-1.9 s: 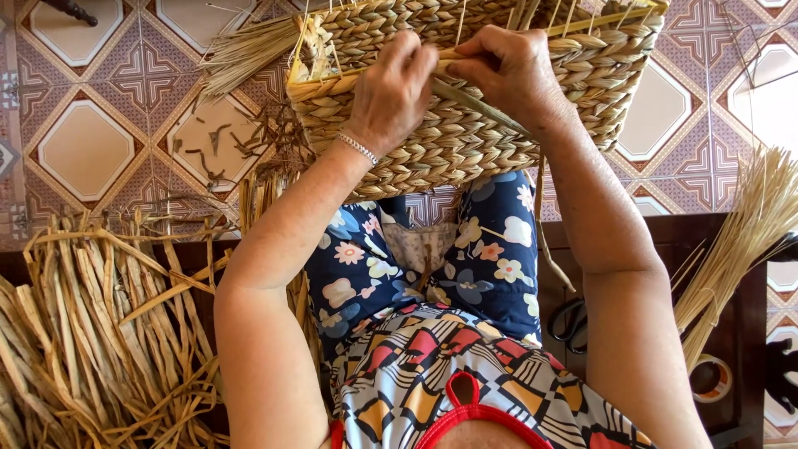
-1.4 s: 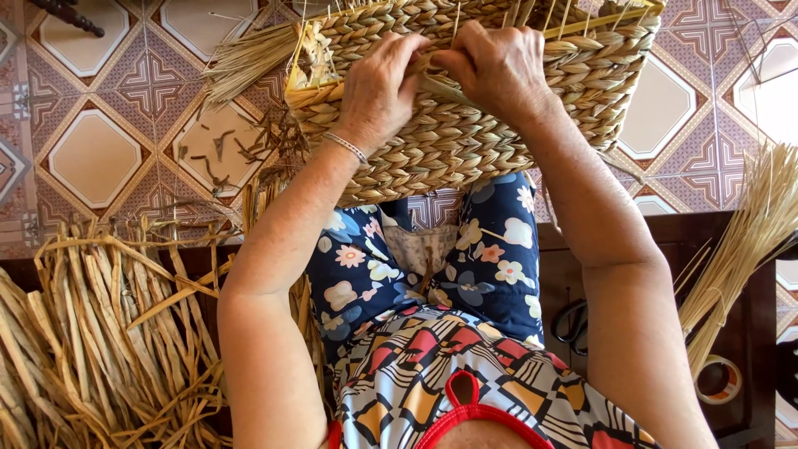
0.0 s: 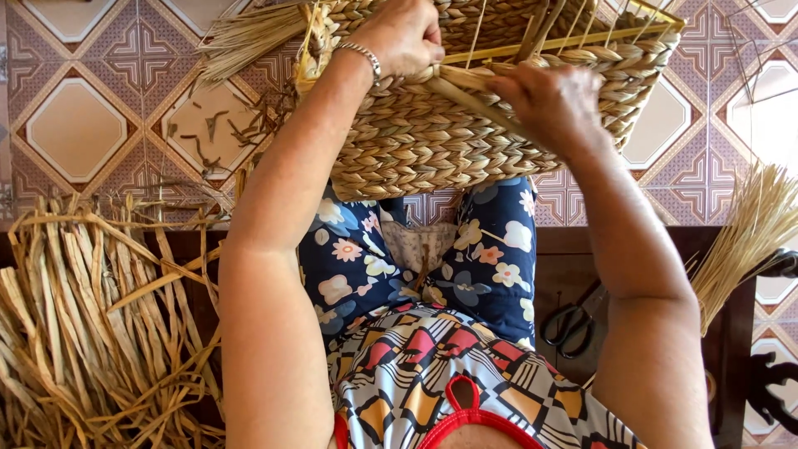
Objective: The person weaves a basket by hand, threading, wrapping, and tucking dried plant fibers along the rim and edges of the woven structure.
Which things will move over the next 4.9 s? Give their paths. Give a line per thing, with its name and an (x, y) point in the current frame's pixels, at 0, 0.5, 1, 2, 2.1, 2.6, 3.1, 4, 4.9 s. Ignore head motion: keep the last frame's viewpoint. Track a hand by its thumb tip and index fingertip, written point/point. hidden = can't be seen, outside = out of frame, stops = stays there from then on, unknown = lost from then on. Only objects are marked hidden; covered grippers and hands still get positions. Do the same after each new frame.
woven rectangular basket: (480, 100) (468, 101) (468, 102) (462, 98) (464, 98) (470, 100) (473, 106) (471, 105) (467, 103)
olive-tan dried fiber strand: (480, 107) (462, 101) (483, 39) (540, 71) (563, 71) (574, 76) (593, 76) (579, 55) (482, 25)
golden dried fiber strand: hidden hidden (497, 120) (476, 95) (483, 100) (541, 127) (535, 121) (577, 82) (562, 150)
left hand: (439, 55)/(432, 58) (436, 19)/(440, 17) (458, 97)/(444, 74) (436, 50)/(441, 42) (447, 54)/(451, 46) (460, 61)/(460, 53) (466, 56)/(464, 56) (469, 63)/(473, 55) (458, 87)/(476, 49)
right hand: (495, 79)/(513, 91) (476, 121)/(495, 107) (481, 37)/(497, 32) (502, 95)/(513, 92) (507, 138)/(509, 122) (614, 99)/(626, 103) (554, 134)/(568, 128) (535, 81)/(535, 66) (483, 60)/(487, 63)

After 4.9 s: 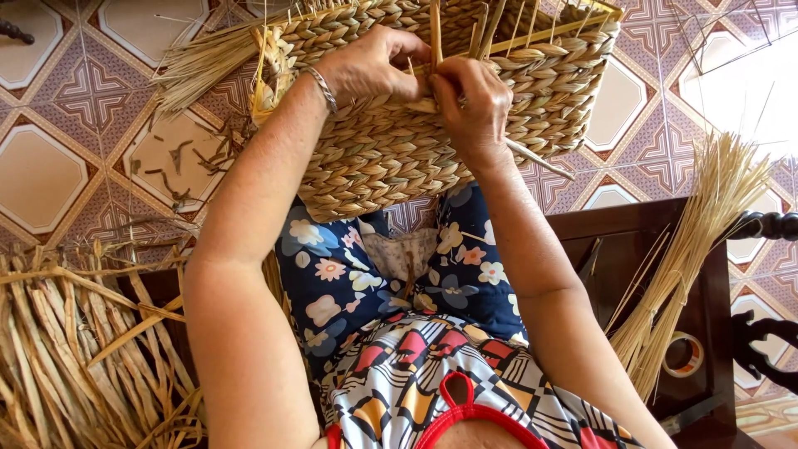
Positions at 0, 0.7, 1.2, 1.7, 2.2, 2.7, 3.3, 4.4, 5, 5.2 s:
woven rectangular basket: (430, 110) (428, 112) (429, 111) (430, 109) (428, 108) (433, 108) (425, 111) (407, 104) stops
olive-tan dried fiber strand: (435, 35) (422, 31) (395, 36) (373, 166) (429, 145) (366, 32) (432, 26) (442, 38) (444, 51) (557, 52)
golden dried fiber strand: (517, 150) (456, 105) stops
left hand: (419, 95)/(432, 58) (412, 83)/(428, 74) (407, 67)/(391, 65) (409, 73)/(426, 62) (372, 27)/(399, 2) (360, 21)/(359, 26) (422, 67)/(398, 73) (423, 72)/(433, 54) (436, 60)/(433, 53) (431, 60)/(433, 54)
right hand: (440, 68)/(444, 71) (409, 103)/(424, 76) (426, 98)/(498, 23) (431, 94)/(479, 56) (439, 86)/(476, 81) (432, 96)/(470, 85) (431, 99)/(466, 86) (461, 86)/(470, 64) (472, 58)/(457, 58) (465, 62)/(460, 59)

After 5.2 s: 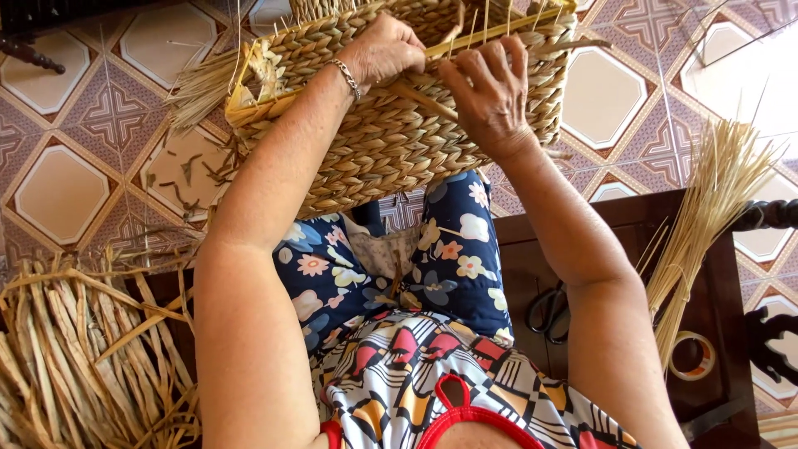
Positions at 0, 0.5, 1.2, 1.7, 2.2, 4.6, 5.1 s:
woven rectangular basket: (399, 106) (394, 106) (395, 111) (399, 108) (399, 111) (459, 88) (452, 82)
olive-tan dried fiber strand: (549, 47) (534, 72) (525, 53) (542, 26) (457, 94) (456, 110) (456, 110)
left hand: (422, 64)/(423, 59) (411, 54)/(413, 54) (392, 85)/(374, 51) (399, 65)/(390, 71) (402, 68)/(384, 80) unknown
right hand: (452, 65)/(447, 63) (438, 73)/(447, 67) (411, 56)/(418, 55) (431, 50)/(441, 47) (520, 125)/(527, 143) (605, 50)/(631, 36) (617, 61)/(623, 53)

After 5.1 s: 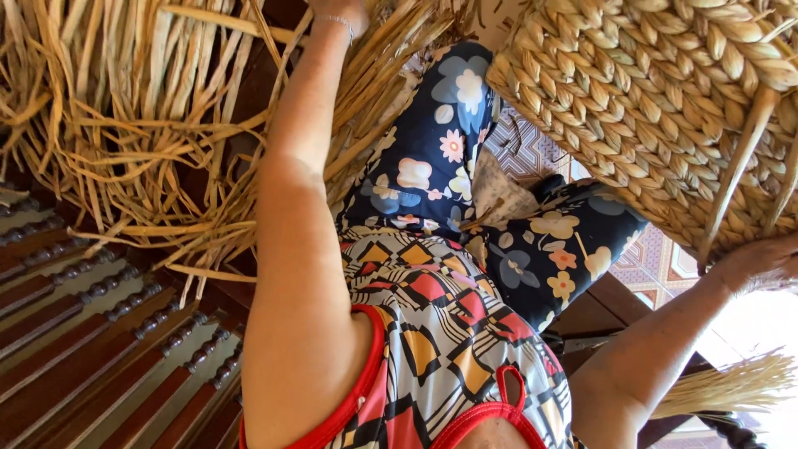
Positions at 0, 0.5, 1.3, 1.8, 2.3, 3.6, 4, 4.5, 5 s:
woven rectangular basket: (667, 106) (678, 112) (721, 138) (694, 120) (687, 118) (700, 120) (701, 126) (695, 122) (685, 118)
long tan dried fiber strand: hidden hidden (792, 107) (770, 235) outside (744, 218) (744, 219) (741, 175) (741, 175)

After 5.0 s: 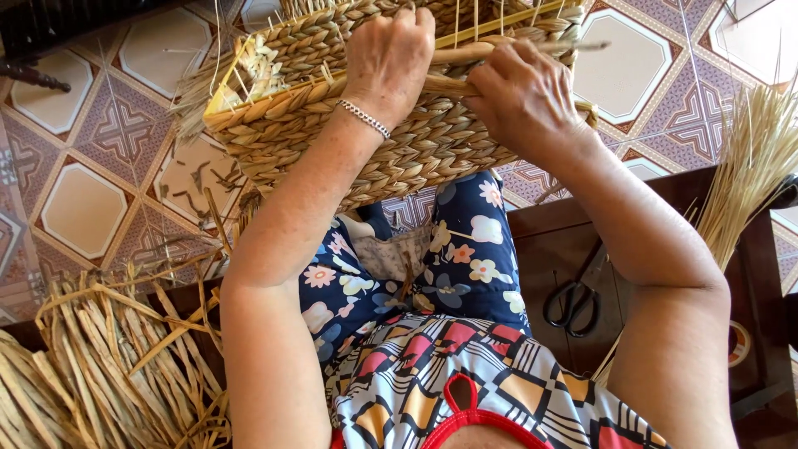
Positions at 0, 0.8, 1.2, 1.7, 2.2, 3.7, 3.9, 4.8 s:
long tan dried fiber strand: (451, 86) (460, 41) (572, 77) (464, 60) (532, 52) (541, 169) (543, 176) (591, 103)
left hand: (407, 25)/(409, 24) (451, 74)/(428, 55) (429, 76)/(420, 88) (431, 26)/(423, 0) (429, 32)/(425, 34) (449, 19)/(435, 16) (446, 18)/outside (485, 66)/(459, 53)
right hand: (470, 91)/(486, 82) (474, 32)/(483, 28) (445, 58)/(489, 45) (474, 62)/(493, 76) (472, 93)/(472, 76) (475, 54)/(495, 59) (476, 68)/(500, 43) outside

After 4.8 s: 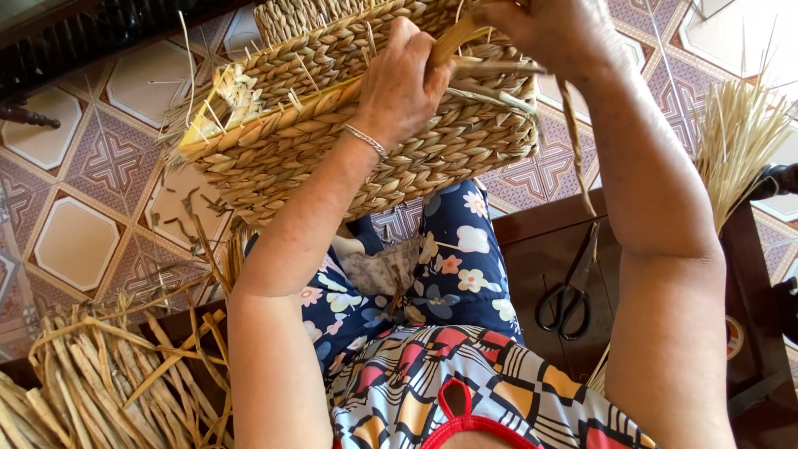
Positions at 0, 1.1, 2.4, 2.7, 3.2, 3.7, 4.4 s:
woven rectangular basket: (364, 118) (355, 117) (352, 118) (348, 118) (344, 123) stops
long tan dried fiber strand: (567, 106) (485, 48) (481, 68) (455, 73) (484, 102) (475, 99) (485, 95)
left hand: (463, 76)/(436, 65) (422, 29)/(415, 31) (430, 18)/(430, 16) (419, 52)/(440, 46) (453, 96)/(440, 79) (440, 68)/(435, 70) (453, 31)/(459, 15)
right hand: (489, 9)/(493, 3) (519, 39)/(547, 50) (472, 104)/(471, 80) (480, 83)/(484, 80) (454, 38)/(464, 32) (465, 52)/(502, 49) (491, 110)/(515, 101)

